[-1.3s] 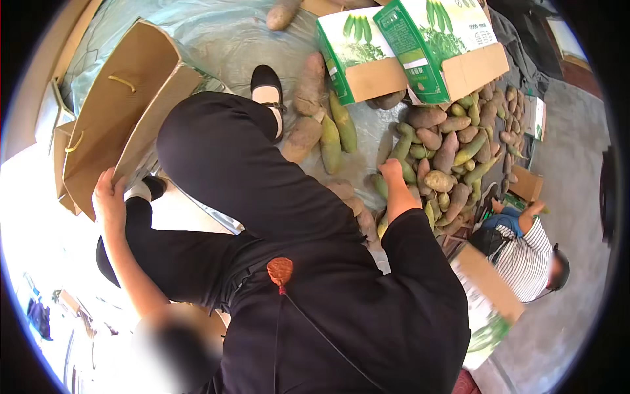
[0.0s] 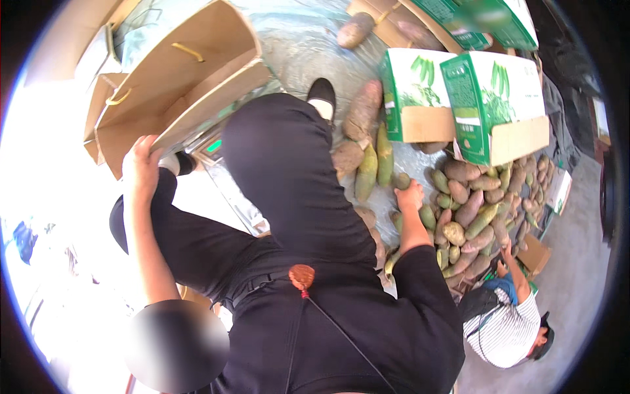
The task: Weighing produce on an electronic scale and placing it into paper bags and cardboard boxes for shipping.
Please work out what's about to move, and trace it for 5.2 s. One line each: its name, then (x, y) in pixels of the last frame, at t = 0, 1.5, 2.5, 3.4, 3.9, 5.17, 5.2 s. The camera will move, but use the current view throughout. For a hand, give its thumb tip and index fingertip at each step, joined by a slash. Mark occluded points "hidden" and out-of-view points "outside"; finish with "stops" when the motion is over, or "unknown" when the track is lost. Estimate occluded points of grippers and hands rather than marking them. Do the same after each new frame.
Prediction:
cardboard gift box with yellow handles: (177, 94) (167, 99) (181, 87) (173, 91) (170, 98) (190, 85) (182, 89)
green radish: (403, 182) (231, 73) stops
green radish: (385, 156) (385, 156) (388, 153) (391, 161) (226, 45) (190, 94) (190, 94)
yellow-green radish with long root: (366, 173) (366, 173) (366, 173) (366, 173) (366, 173) (373, 162) (368, 161)
right hand: (396, 192)/(412, 180) (185, 71)/(182, 51) (378, 171)/(391, 164) (392, 191)/(393, 180) (251, 67)/(239, 24) (360, 174)/(379, 166) (357, 175)/(377, 167)

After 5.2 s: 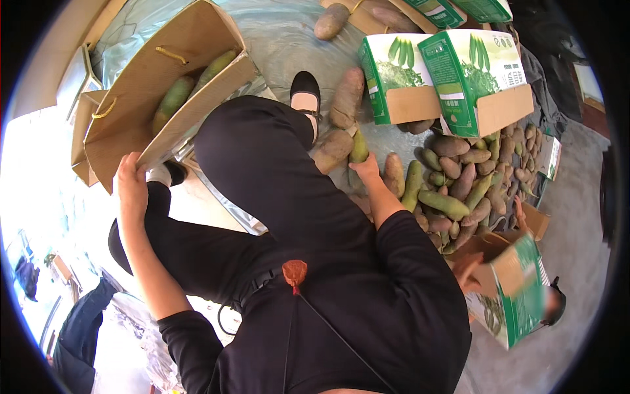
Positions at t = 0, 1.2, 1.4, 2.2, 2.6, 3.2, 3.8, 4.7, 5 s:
cardboard gift box with yellow handles: (167, 97) (157, 100) (154, 103) (168, 97) (171, 96) (166, 92) (154, 97) (155, 106) (171, 101)
yellow-green radish with long root: (358, 149) (309, 5) (194, 32) hidden hidden (182, 120) stops
long brown sweet potato: (393, 174) (393, 174) (393, 174) (393, 174) (386, 162) (380, 159) (379, 148) (173, 69) (205, 85)
left hand: (139, 167)/(139, 155) (150, 168)/(150, 164) (153, 164)/(150, 160) (149, 165)/(142, 150) (147, 164)/(141, 152) (153, 167)/(146, 155) (148, 170)/(144, 156) (144, 167)/(141, 158) (140, 169)/(139, 159)
right hand: (350, 163)/(368, 153) (273, 47)/outside (154, 80)/(151, 37) (367, 132)/(369, 126) (387, 170)/(403, 164) (374, 170)/(392, 155) (371, 163)/(384, 141) (200, 64)/(166, 47) (270, 58)/(247, 19)

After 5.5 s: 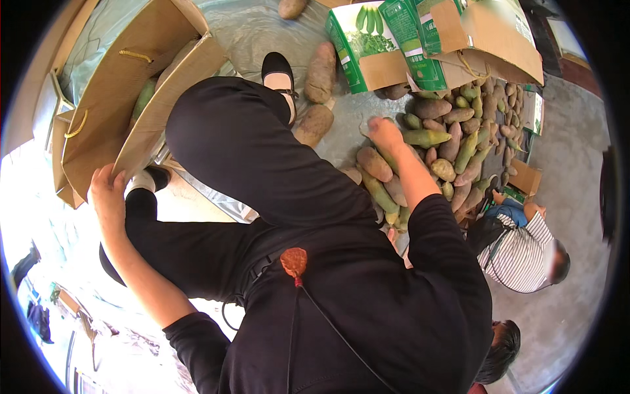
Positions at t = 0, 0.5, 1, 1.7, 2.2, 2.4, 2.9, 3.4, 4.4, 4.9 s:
cardboard gift box with yellow handles: (140, 98) (140, 95) (133, 98) (121, 111) (137, 105) (139, 102) (141, 97) (134, 95) (130, 98) (130, 99)
plump brown sweet potato: (373, 164) (373, 164) (356, 134) (129, 73) (134, 121) stops
green radish with thin root: (390, 156) (384, 134) (377, 135) (362, 137) (362, 137) (362, 137) (379, 135) (379, 134) outside (160, 69)
left hand: (118, 175)/(114, 166) (118, 175)/(112, 165) (125, 175)/(121, 167) (125, 173)/(123, 168) (122, 173)/(119, 164) (122, 171)/(118, 163) (122, 170)/(119, 163) (128, 171)/(125, 168) (130, 167)/(127, 164) (126, 171)/(122, 164)
right hand: (369, 131)/(371, 121) (369, 147)/(369, 133) (365, 150)/(370, 122) (141, 90)/(117, 46) (250, 28)/(242, 14) (334, 76)/(334, 63) (357, 128)/(355, 119) (362, 135)/(359, 123) unknown

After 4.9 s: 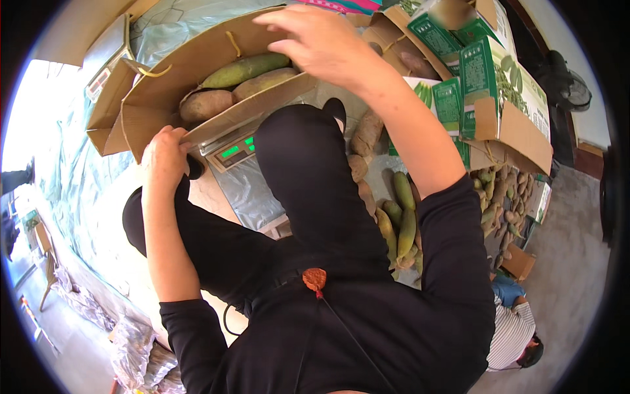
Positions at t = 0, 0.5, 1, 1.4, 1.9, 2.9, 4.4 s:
cardboard gift box with yellow handles: (217, 84) (223, 85) (225, 82) (225, 83) (222, 83) (201, 103) (214, 86)
brown sweet potato: (365, 197) (365, 197) (365, 197) (366, 197) (397, 187) (227, 58) (383, 173)
left hand: (185, 145)/(183, 137) (181, 144)/(179, 135) (174, 145)/(172, 135) (174, 145)/(173, 136) (183, 146)/(182, 137) (181, 143)/(176, 135) (159, 134)/(150, 125)
right hand: (275, 43)/(262, 22) (382, 158)/(385, 148) (369, 205)/(376, 197) (354, 204)/(371, 193) (395, 188)/(399, 182) (256, 65)/(253, 23) (375, 181)/(387, 175)

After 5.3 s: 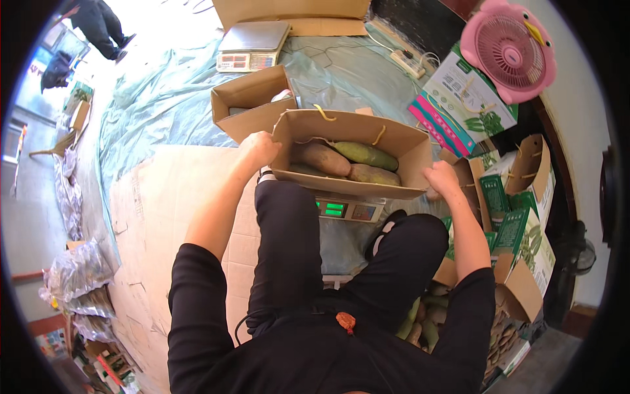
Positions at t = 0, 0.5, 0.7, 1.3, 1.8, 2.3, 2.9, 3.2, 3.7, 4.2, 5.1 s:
cardboard gift box with yellow handles: (349, 153) (292, 122) (226, 145) (187, 275) (213, 296) (213, 296) hidden hidden hidden hidden hidden
cardboard gift box with radish print: (522, 258) (522, 258) (522, 258) (522, 258) (522, 258) (522, 258) (526, 268) (534, 252) (435, 127) (359, 150) (353, 149)
left hand: (280, 146)/(269, 145) (203, 136)/(199, 144) (149, 170)/(150, 171) (145, 295)/(141, 293) (159, 287)/(156, 287) (176, 218)/(176, 215) (317, 169)/(318, 165) (316, 169)/(315, 165) (318, 161)/(321, 153) (321, 166)/(328, 151) (321, 176)/(320, 167)
right hand: (424, 170)/(430, 173) (403, 114)/(410, 120) (331, 113)/(341, 116) (226, 268)/(227, 262) (208, 243)/(213, 239) (519, 247)/(516, 242) (524, 279)/(522, 276) (534, 265)/(535, 260) (450, 182)/(451, 168) (381, 190)/(378, 180) (393, 286)/(394, 283)

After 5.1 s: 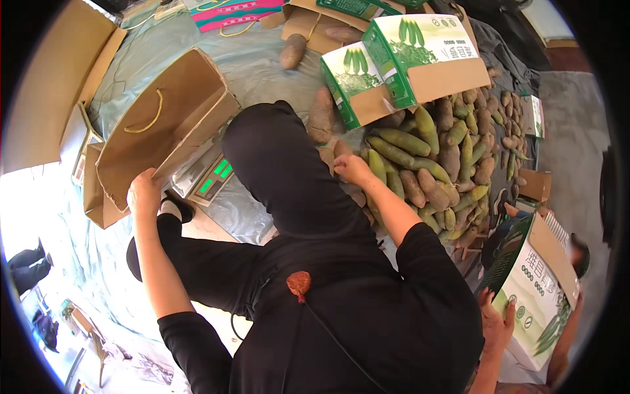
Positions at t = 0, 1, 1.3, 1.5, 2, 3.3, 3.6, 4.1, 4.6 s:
green radish: (378, 169) (359, 168) (337, 81) (213, 43) (171, 160) (190, 128) stops
cardboard gift box with radish print: (532, 286) (532, 286) (532, 286) (532, 286) (532, 286) (458, 64) (434, 32) (437, 40) (437, 40)
left hand: (162, 180)/(157, 175) (160, 182)/(157, 177) (172, 181)/(168, 173) (175, 184)/(171, 176) (172, 182)/(169, 177) (173, 185)/(165, 179) stops
right hand: (336, 167)/(336, 164) (355, 174)/(364, 156) (334, 101)/(342, 70) (230, 69)/(215, 24) (177, 147)/(169, 141) (477, 109)/(480, 106) (452, 63)/(457, 62) (425, 115)/(423, 115) (412, 150)/(428, 150)

